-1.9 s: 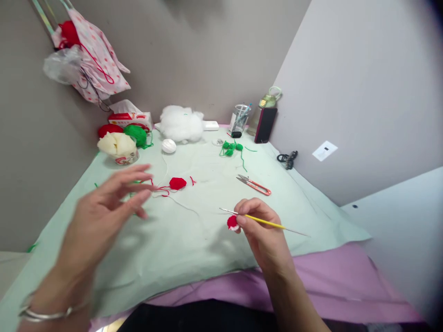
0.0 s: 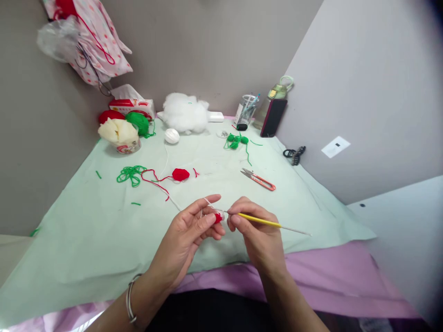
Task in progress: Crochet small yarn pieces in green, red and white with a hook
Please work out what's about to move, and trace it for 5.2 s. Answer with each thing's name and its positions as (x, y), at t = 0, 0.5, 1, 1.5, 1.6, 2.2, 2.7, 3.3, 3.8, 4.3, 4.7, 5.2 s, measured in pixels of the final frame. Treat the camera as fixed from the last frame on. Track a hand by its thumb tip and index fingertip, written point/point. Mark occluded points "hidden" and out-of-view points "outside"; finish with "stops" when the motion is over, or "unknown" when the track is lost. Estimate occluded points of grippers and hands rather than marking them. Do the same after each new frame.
yellow-handled crochet hook: (262, 221) (263, 219) (273, 214) (261, 261) (259, 259) (264, 226) (261, 220) (272, 227) (271, 225) (266, 219) (249, 272) (266, 238)
small red and white crochet piece: (218, 218) (220, 218) (219, 221) (216, 218) (216, 218) (220, 221) (214, 222) (213, 221) (213, 220) (211, 220) (206, 216) (213, 226)
left hand: (220, 211)/(221, 196) (221, 213)/(221, 198) (220, 213)/(222, 199) (220, 214)/(214, 191) (220, 214)/(214, 191) (221, 218)/(220, 195) (218, 213)/(218, 196) (217, 215)/(214, 193) (217, 214)/(211, 193) (213, 213)/(212, 194) (210, 211)/(206, 191) (213, 213)/(216, 198)
right hand: (229, 216)/(228, 214) (236, 212)/(227, 211) (246, 213)/(233, 215) (227, 235)/(214, 226) (228, 234)/(215, 223) (237, 221)/(225, 218) (236, 217)/(225, 217) (241, 223)/(226, 220) (242, 219)/(228, 216) (244, 217)/(229, 214) (223, 238)/(208, 227) (236, 231)/(223, 225)

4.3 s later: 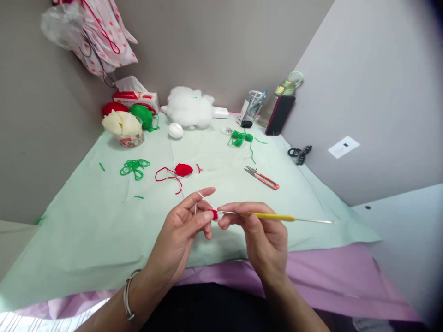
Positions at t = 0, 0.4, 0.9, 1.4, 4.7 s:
yellow-handled crochet hook: (273, 217) (254, 269) (272, 235) (256, 220) (257, 211)
small red and white crochet piece: (215, 215) (211, 211) (217, 221) (219, 222) (226, 222)
left hand: (218, 209)/(217, 189) (214, 206)/(210, 187) (218, 209)/(220, 194) (218, 216)/(213, 190) (221, 221)/(216, 205)
right hand: (249, 214)/(235, 210) (227, 234)/(212, 222) (242, 227)/(229, 221) (230, 215)/(222, 220) (232, 212)/(227, 212)

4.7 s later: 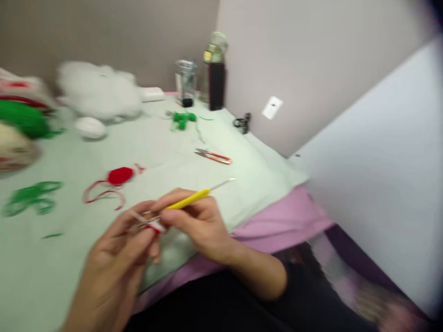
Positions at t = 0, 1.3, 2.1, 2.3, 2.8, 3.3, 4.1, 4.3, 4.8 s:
yellow-handled crochet hook: (188, 200) (184, 206) (188, 190) (187, 196) (185, 195) (195, 195) (174, 280) (190, 205) (192, 197)
small red and white crochet piece: (156, 228) (137, 228) (139, 225) (143, 224) (138, 231) (139, 230) (140, 228) (140, 231) (135, 226)
left hand: (151, 229)/(147, 209) (136, 218)/(140, 193) (138, 220)/(140, 196) (138, 220)/(141, 188) (143, 224)/(143, 195) (141, 224)/(140, 202) (138, 225)/(146, 196) (138, 221)/(142, 194) (135, 219)/(142, 197)
right hand: (153, 215)/(146, 218) (157, 214)/(138, 223) (164, 199)/(152, 206) (163, 203)/(148, 211) (163, 204)/(152, 212) (170, 207)/(152, 218) (156, 238)/(124, 240) (162, 215)/(140, 225) (164, 209)/(145, 217)

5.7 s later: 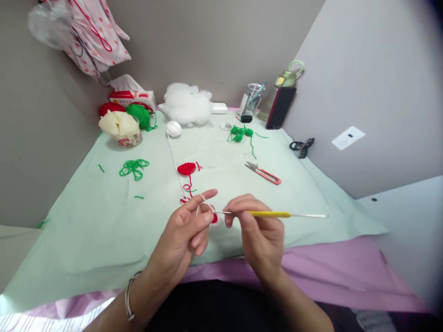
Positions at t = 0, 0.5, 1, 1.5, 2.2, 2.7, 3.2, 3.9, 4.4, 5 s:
yellow-handled crochet hook: (270, 214) (278, 212) (269, 202) (270, 252) (252, 247) (266, 206) (242, 261) (268, 228) (267, 200) (259, 215)
right hand: (238, 213)/(227, 213) (243, 211)/(231, 210) (245, 206)/(232, 209) (234, 233)/(219, 227) (225, 222)/(214, 214) (239, 206)/(228, 208) (223, 230)/(211, 221) (237, 216)/(227, 211) (246, 203)/(233, 207) (235, 213)/(224, 214)

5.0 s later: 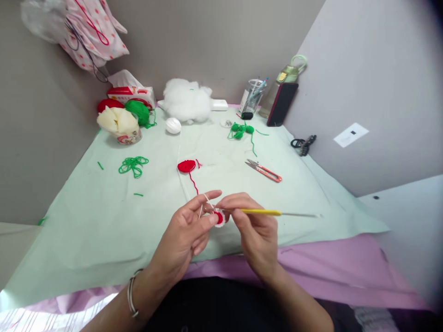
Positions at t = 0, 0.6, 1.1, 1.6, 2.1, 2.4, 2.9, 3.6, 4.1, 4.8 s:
yellow-handled crochet hook: (260, 212) (262, 215) (274, 226) (263, 263) (244, 268) (278, 215) (272, 220) (281, 219) (274, 254) (277, 231)
small red and white crochet piece: (219, 219) (219, 217) (216, 215) (214, 214) (217, 213) (212, 215) (211, 208) (218, 215) (215, 212) (213, 214)
left hand: (223, 209)/(220, 191) (222, 209)/(222, 193) (217, 210)/(217, 192) (219, 211)/(211, 189) (222, 214)/(215, 188) (217, 210)/(215, 189) (216, 204)/(219, 191) (218, 208)/(218, 193) (218, 212)/(209, 189) (218, 209)/(216, 188)
right hand: (236, 210)/(224, 211) (235, 207)/(225, 208) (240, 219)/(225, 217) (230, 232)/(216, 224) (222, 228)/(210, 221) (245, 210)/(232, 209) (237, 211)/(227, 205) (247, 214)/(233, 211) (237, 227)/(224, 224) (238, 217)/(225, 213)

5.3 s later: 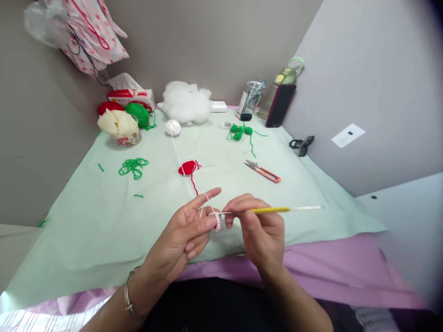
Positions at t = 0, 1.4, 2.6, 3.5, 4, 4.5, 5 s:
yellow-handled crochet hook: (269, 210) (269, 214) (270, 170) (293, 114) (308, 104) (343, 128) (348, 120)
small red and white crochet piece: (217, 220) (224, 211) (253, 199) (302, 153) (309, 132) (358, 131) (330, 132)
long loose green yarn strand: (133, 167) (133, 167) (132, 147) (170, 132) (188, 139) (209, 148) (196, 162)
left hand: (222, 215)/(222, 190) (233, 212)/(228, 186) (132, 132)/(133, 137) (93, 121)/(100, 131) (83, 98)/(99, 99) unknown
right hand: (245, 210)/(232, 211) (227, 207)/(222, 207) (247, 182)/(242, 183) (290, 130)/(281, 132) (299, 116)/(303, 111) (338, 124)/(361, 116) (327, 118)/(334, 116)

